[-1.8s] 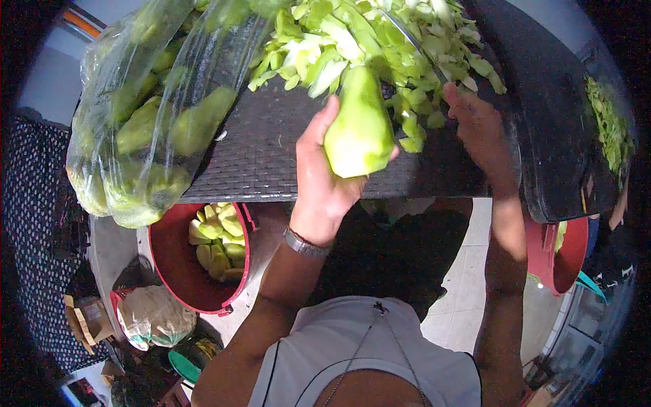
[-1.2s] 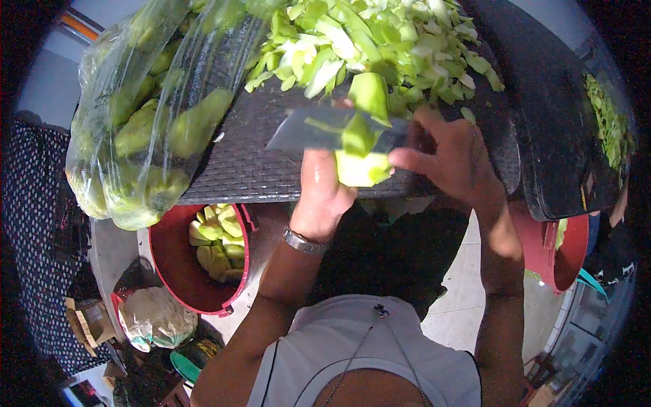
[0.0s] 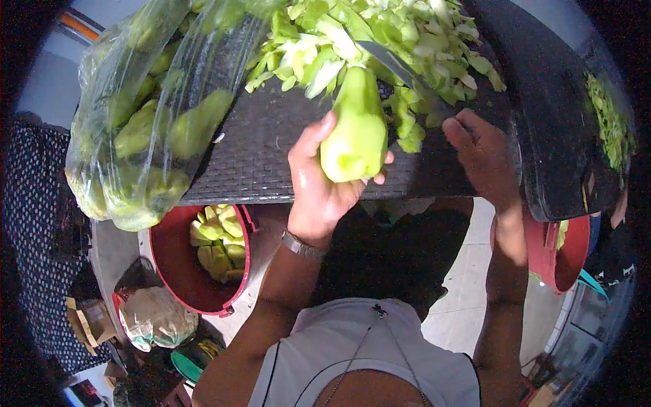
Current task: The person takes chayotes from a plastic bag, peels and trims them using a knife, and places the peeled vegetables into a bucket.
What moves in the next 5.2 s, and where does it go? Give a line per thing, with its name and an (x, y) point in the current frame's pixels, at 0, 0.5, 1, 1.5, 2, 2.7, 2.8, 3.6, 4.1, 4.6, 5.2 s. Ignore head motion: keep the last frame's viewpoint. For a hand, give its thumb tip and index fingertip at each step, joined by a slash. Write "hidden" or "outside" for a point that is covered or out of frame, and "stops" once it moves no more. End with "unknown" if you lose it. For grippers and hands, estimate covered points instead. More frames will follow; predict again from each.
red-handled kitchen knife: (419, 88) (372, 150) (436, 56) (380, 122) (386, 107) (407, 76) (395, 85) (481, 98) (415, 82) (361, 119) (361, 123)
peeled chayote: (355, 129) (370, 138) (361, 145) (371, 145) (371, 154) (364, 142) (363, 132) (339, 132) (332, 128) (344, 127) (346, 136)
left hand: (320, 117)/(365, 108) (323, 127)/(379, 129) (330, 125)/(389, 132) (354, 148)/(384, 134) (354, 160)/(386, 131) (362, 124)/(371, 120) (349, 104)/(369, 106) (305, 89)/(327, 85) (304, 100)/(329, 92) (310, 95)/(333, 87) (321, 95)/(342, 95)
right hand: (435, 133)/(454, 128) (402, 173)/(428, 150) (446, 86)/(456, 91) (411, 144)/(428, 135) (414, 134)/(434, 129) (430, 125)/(442, 130) (401, 151)/(420, 153) (484, 128)/(429, 152) (435, 102)/(400, 136) (392, 174)/(369, 159) (371, 195)/(363, 163)

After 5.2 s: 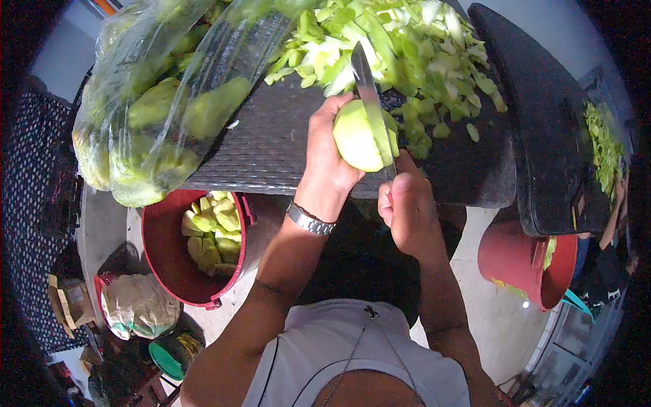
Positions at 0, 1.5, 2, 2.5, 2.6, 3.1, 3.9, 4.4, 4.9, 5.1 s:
red-handled kitchen knife: (378, 124) (394, 133) (390, 124) (462, 102) (478, 99) (443, 110) (475, 99) (394, 139) (441, 92) (437, 82)
peeled chayote: (363, 134) (385, 126) (381, 119) (358, 120) (371, 124) (375, 99) (406, 140) (413, 140) (372, 135) (369, 89)
left hand: (344, 94)/(364, 96) (405, 143)/(389, 101) (389, 135)/(382, 89) (370, 137)/(347, 97) (375, 141)/(358, 106) (356, 66)/(372, 67) (429, 152)/(427, 116) (427, 164)/(420, 129) (398, 126)/(391, 114) (287, 57)/(360, 43)
right hand: (381, 192)/(377, 161) (398, 169)/(405, 159) (406, 159)/(414, 148) (458, 133)/(451, 147) (476, 132)/(467, 144) (437, 130)/(426, 143) (451, 125)/(464, 109) (423, 169)/(440, 116) (455, 130)/(463, 114) (457, 112)/(463, 109)

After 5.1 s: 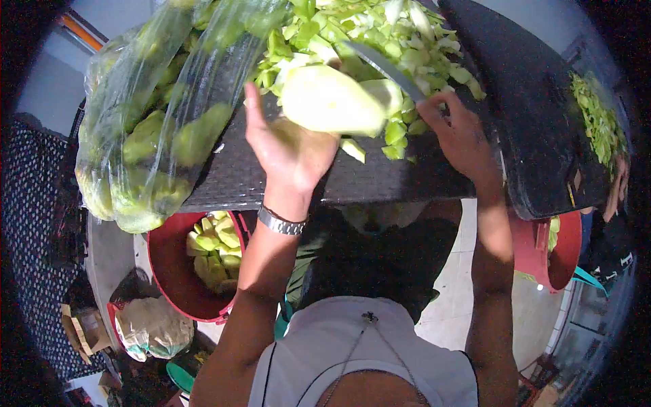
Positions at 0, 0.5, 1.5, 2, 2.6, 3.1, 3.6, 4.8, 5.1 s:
red-handled kitchen knife: (403, 81) (426, 108) (397, 173) (391, 168) (367, 169) (362, 178) (368, 167) (328, 91) (380, 87)
peeled chayote: (330, 102) (359, 136) (362, 139) (372, 154) (353, 132) (357, 133) (368, 150) (315, 106) (316, 118)
left hand: (250, 86)/(316, 59) (330, 103)/(379, 100) (341, 111)/(371, 106) (353, 125)/(387, 128) (300, 107)/(355, 95) (306, 110)/(362, 106) (325, 130)/(373, 122) (323, 110)/(327, 102) (286, 100)/(314, 91)
right hand: (426, 108)/(433, 103) (430, 138)/(410, 152) (399, 209)/(398, 207) (398, 191)/(387, 201) (385, 211)/(395, 203) (379, 215)/(392, 209) (384, 199)/(392, 192) (343, 141)/(356, 133) (368, 121)/(373, 123)

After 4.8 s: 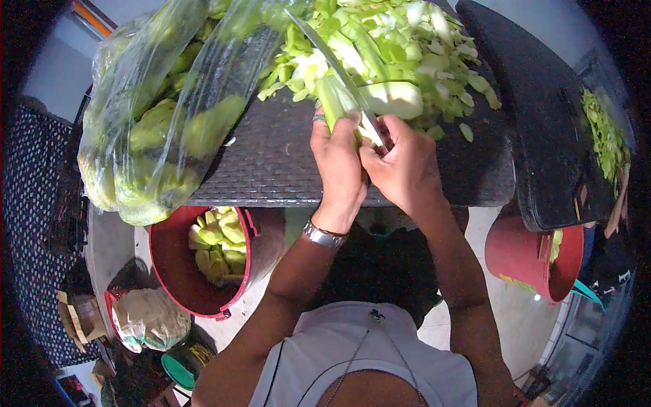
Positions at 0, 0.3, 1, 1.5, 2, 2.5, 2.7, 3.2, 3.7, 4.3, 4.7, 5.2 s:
red-handled kitchen knife: (351, 90) (406, 90) (392, 161) (385, 166) (459, 85) (393, 154) (397, 165) (401, 170) (397, 168) (420, 153) (376, 116) (431, 63)
peeled chayote: (338, 104) (338, 117) (343, 119) (361, 129) (338, 118) (343, 121) (348, 122) (375, 147) (372, 144) (363, 138) (353, 134) (283, 170)
left hand: (346, 109)/(349, 101) (309, 95)/(337, 88) (308, 95)/(340, 83) (343, 102)/(382, 107) (299, 95)/(337, 81) (314, 88)/(343, 82) (322, 90)/(351, 84) (356, 110)/(390, 115) (364, 113)/(383, 116) (339, 103)/(375, 106) (329, 107)/(364, 103) (252, 143)/(297, 132)
right hand: (363, 142)/(378, 135) (393, 124)/(395, 126) (397, 184)/(385, 191) (391, 182)/(378, 199) (456, 94)/(444, 111) (405, 180)/(400, 190) (407, 192)/(403, 204) (407, 192)/(394, 208) (401, 188)/(389, 201) (423, 162)/(406, 181) (356, 162)/(367, 155) (407, 88)/(420, 87)

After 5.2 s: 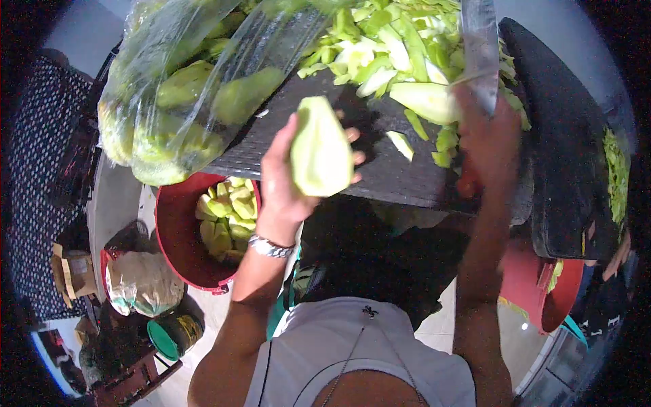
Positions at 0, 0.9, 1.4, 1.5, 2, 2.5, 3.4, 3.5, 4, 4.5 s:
red-handled kitchen knife: (480, 73) (496, 105) (440, 107) (435, 108) (464, 87) (483, 87) (475, 134) (449, 140) (436, 172) (435, 166)
peeled chayote half: (425, 102) (448, 108) (461, 119) (459, 119) (427, 120) (403, 88) (411, 112) (413, 114) (407, 117) (433, 156)
left hand: (294, 115)/(340, 114) (434, 124)/(450, 92) (454, 134)/(456, 107) (452, 129)/(452, 103) (444, 130)/(434, 106) (348, 47)/(408, 53) (379, 78)/(415, 81) (384, 80)/(418, 83) (382, 80)/(404, 85) (409, 110)/(448, 129)
right hand: (456, 92)/(465, 94) (504, 138)/(516, 139) (450, 142)/(480, 143) (446, 141)/(479, 142) (476, 109)/(496, 121) (498, 112)/(499, 133) (492, 135)/(454, 159) (469, 154)/(448, 172) (440, 197)/(434, 209) (441, 189)/(432, 203)

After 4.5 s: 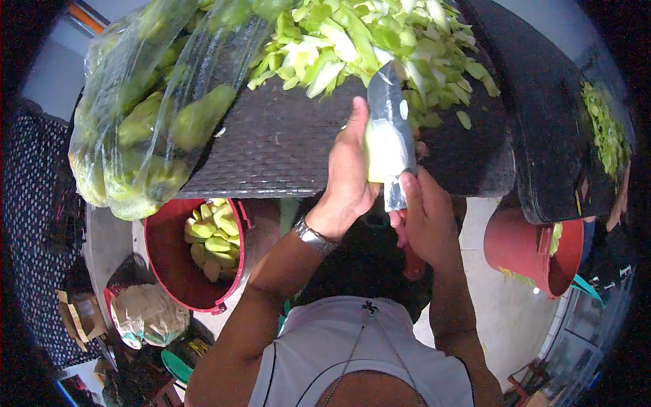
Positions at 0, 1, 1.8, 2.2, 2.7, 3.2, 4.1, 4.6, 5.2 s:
red-handled kitchen knife: (394, 153) (361, 159) (382, 131) (405, 143) (396, 155) (386, 151) (371, 143) (391, 158) (392, 145)
peeled chayote half: (377, 144) (353, 104) (367, 135) (348, 105) (359, 112) (361, 114) (308, 113) (343, 118) (363, 137)
left hand: (354, 100)/(401, 112) (311, 85)/(362, 78) (329, 93)/(366, 91) (315, 72)/(349, 69) (330, 77)/(368, 77) (334, 80)/(385, 91) (278, 84)/(310, 81) (316, 83)/(347, 86) (338, 101)/(371, 104)
right hand: (404, 176)/(399, 191) (377, 198)/(392, 186) (409, 151)/(381, 178) (415, 170)/(406, 184) (402, 181)/(397, 192) (396, 165)/(387, 193) (385, 171)/(383, 173) (399, 183)/(393, 202) (398, 166)/(388, 189)

